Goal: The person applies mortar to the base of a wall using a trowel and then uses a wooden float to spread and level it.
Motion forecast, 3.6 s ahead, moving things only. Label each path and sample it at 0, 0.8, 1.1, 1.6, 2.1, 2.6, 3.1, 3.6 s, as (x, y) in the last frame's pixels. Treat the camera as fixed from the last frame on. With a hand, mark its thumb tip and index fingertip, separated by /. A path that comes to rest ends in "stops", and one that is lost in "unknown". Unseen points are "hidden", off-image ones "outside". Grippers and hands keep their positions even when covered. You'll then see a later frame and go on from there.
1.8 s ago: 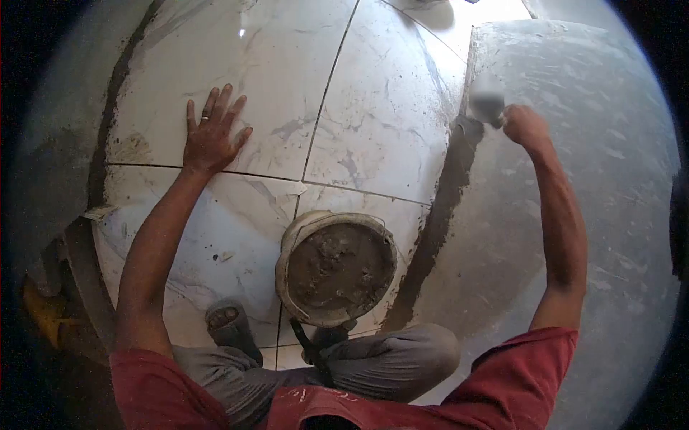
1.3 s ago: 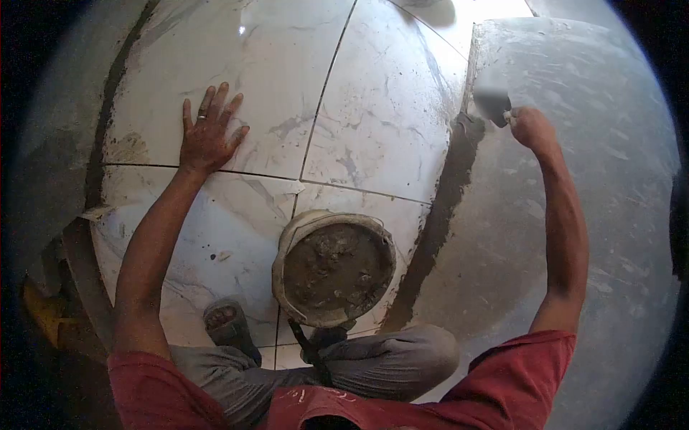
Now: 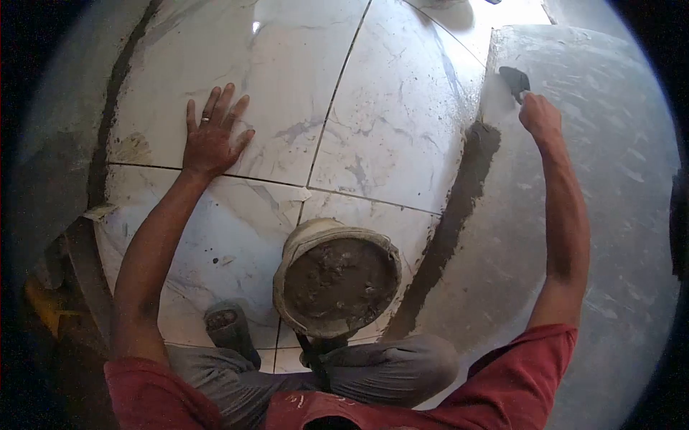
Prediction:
pointed trowel with wooden handle: (519, 88) (532, 123) (454, 247) (421, 317) (430, 330) (399, 362) (403, 360) (450, 403)
right hand: (524, 104)/(525, 104) (534, 174)/(541, 164) (453, 300)/(450, 291) (394, 344)/(408, 330) (403, 347)/(420, 334) (409, 364)/(412, 354) (400, 356)/(399, 346) outside

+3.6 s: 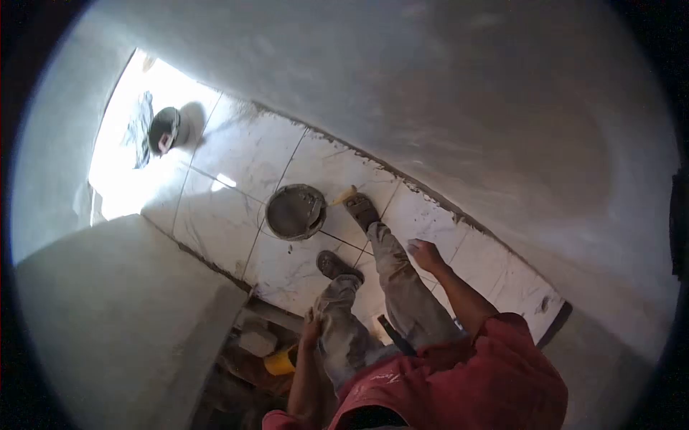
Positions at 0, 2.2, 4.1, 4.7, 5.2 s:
small metal putty knife: hidden (555, 365) hidden (564, 357) (590, 371)
left hand: (317, 309)/(316, 307) (550, 297)/(541, 291) unknown
right hand: (406, 248)/(405, 243) (504, 399)/(501, 398) unknown

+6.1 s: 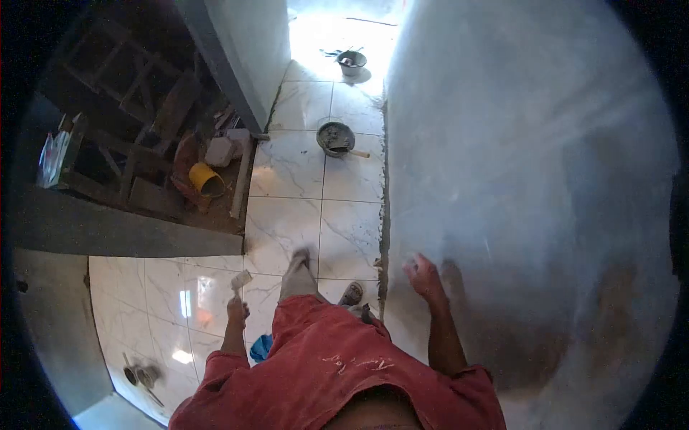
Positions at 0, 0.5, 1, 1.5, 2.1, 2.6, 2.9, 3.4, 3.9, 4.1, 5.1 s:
small metal putty knife: (239, 288) (221, 155) (253, 72) (260, 64) (327, 8) (367, 27) (376, 63) (390, 97) stops
left hand: (239, 293)/(242, 293) (233, 184)/(235, 187) (250, 110)/(251, 112) (253, 98)/(255, 102) (319, 33)/(317, 38) (360, 46)/(359, 51) (376, 74)/(376, 78) (389, 92)/(389, 95) stops
right hand: (404, 263)/(409, 257) (376, 283)/(378, 275) (376, 180)/(377, 182) (360, 96)/(362, 99) (325, 53)/(332, 58) (326, 47)/(324, 52) (338, 62)/(337, 64) (362, 64)/(364, 63) (354, 68)/(358, 66) stops

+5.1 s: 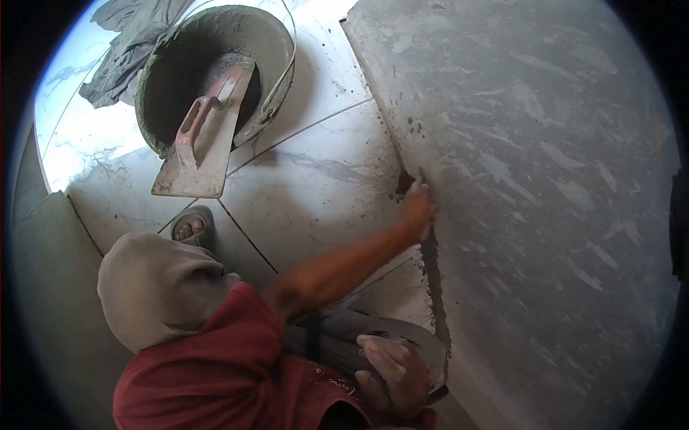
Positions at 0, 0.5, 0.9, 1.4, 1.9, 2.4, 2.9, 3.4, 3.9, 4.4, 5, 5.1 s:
small metal putty knife: (421, 178) (406, 147) (393, 135) (411, 155) (404, 152) (390, 144) (418, 173) (395, 138) (420, 175) (414, 169) (420, 150) (380, 89)
left hand: (424, 179)/(426, 171) (417, 159)/(413, 143) (404, 146)/(403, 133) (408, 154)/(408, 140) (412, 159)/(409, 142) (406, 151)/(410, 152) (421, 174)/(420, 159) (402, 143)/(408, 137) (417, 171)/(424, 180) (421, 174)/(419, 160) (422, 152)/(417, 134) (396, 97)/(393, 85)
right hand: (357, 364)/(369, 341) (353, 360)/(365, 335) (349, 366)/(359, 345) (340, 374)/(352, 353) (345, 388)/(358, 366) (345, 396)/(357, 377) (344, 390)/(357, 373) (344, 392)/(355, 375) (349, 400)/(357, 367) (345, 389)/(353, 367) (338, 395)/(348, 376) (342, 394)/(352, 373)

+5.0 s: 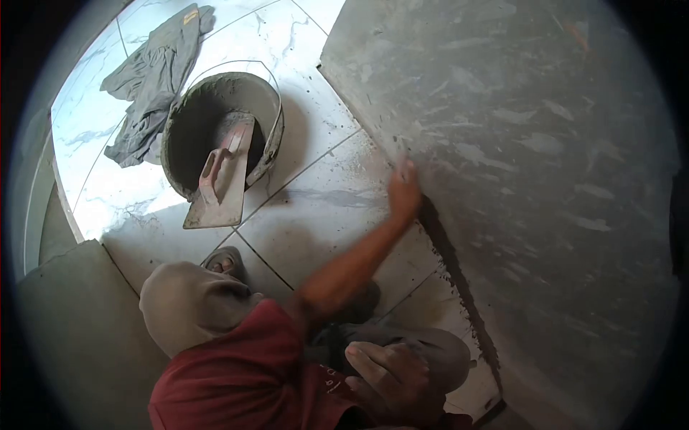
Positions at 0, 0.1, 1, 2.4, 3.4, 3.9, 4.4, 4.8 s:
small metal putty knife: (406, 160) (360, 117) (395, 152) (387, 152) (389, 163) (381, 128) (339, 94) (331, 76)
left hand: (407, 161)/(401, 147) (373, 120)/(371, 111) (385, 148)/(385, 142) (394, 159)/(390, 149) (393, 168)/(386, 154) (380, 130)/(376, 121) (350, 95)/(358, 101) (343, 80)/(346, 81)
right hand: (349, 381)/(351, 353) (353, 381)/(356, 352) (346, 359)/(347, 328) (373, 385)/(374, 353) (367, 378)/(367, 348) (359, 375)/(359, 352) (348, 365)/(350, 340) (346, 363)/(347, 332)

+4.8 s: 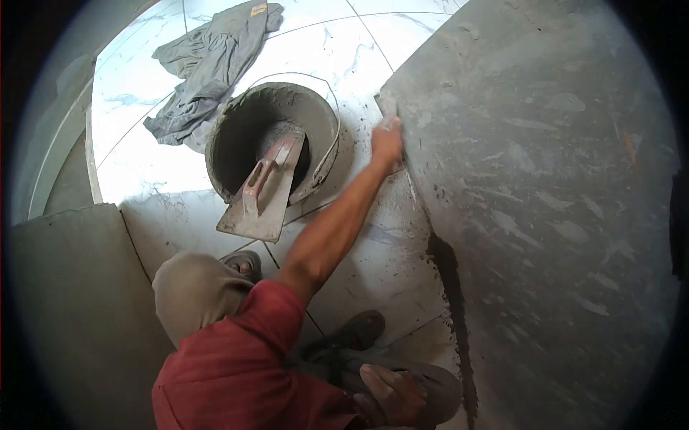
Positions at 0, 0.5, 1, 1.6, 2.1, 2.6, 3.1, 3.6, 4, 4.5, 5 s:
small metal putty knife: (389, 112) (393, 124) (392, 119) (408, 118) (441, 128) (440, 63) (447, 101) (500, 64) (510, 70) (584, 65) (427, 103)
left hand: (400, 119)/(401, 119) (399, 127)/(401, 128) (394, 119)/(396, 121) (414, 123)/(408, 110) (440, 128)/(432, 106) (446, 85)/(439, 66) (451, 105)/(446, 81) (496, 80)/(492, 51) (508, 82)/(505, 59) (569, 82)/(568, 46) (436, 107)/(427, 94)
right hand: (357, 393)/(366, 367) (352, 382)/(363, 359) (357, 380)/(369, 354) (356, 384)/(365, 360) (352, 396)/(363, 377) (345, 400)/(349, 384) (345, 395)/(355, 369) (343, 394)/(350, 369) (344, 392)/(351, 367) (341, 383)/(341, 364) (336, 378)/(350, 344)

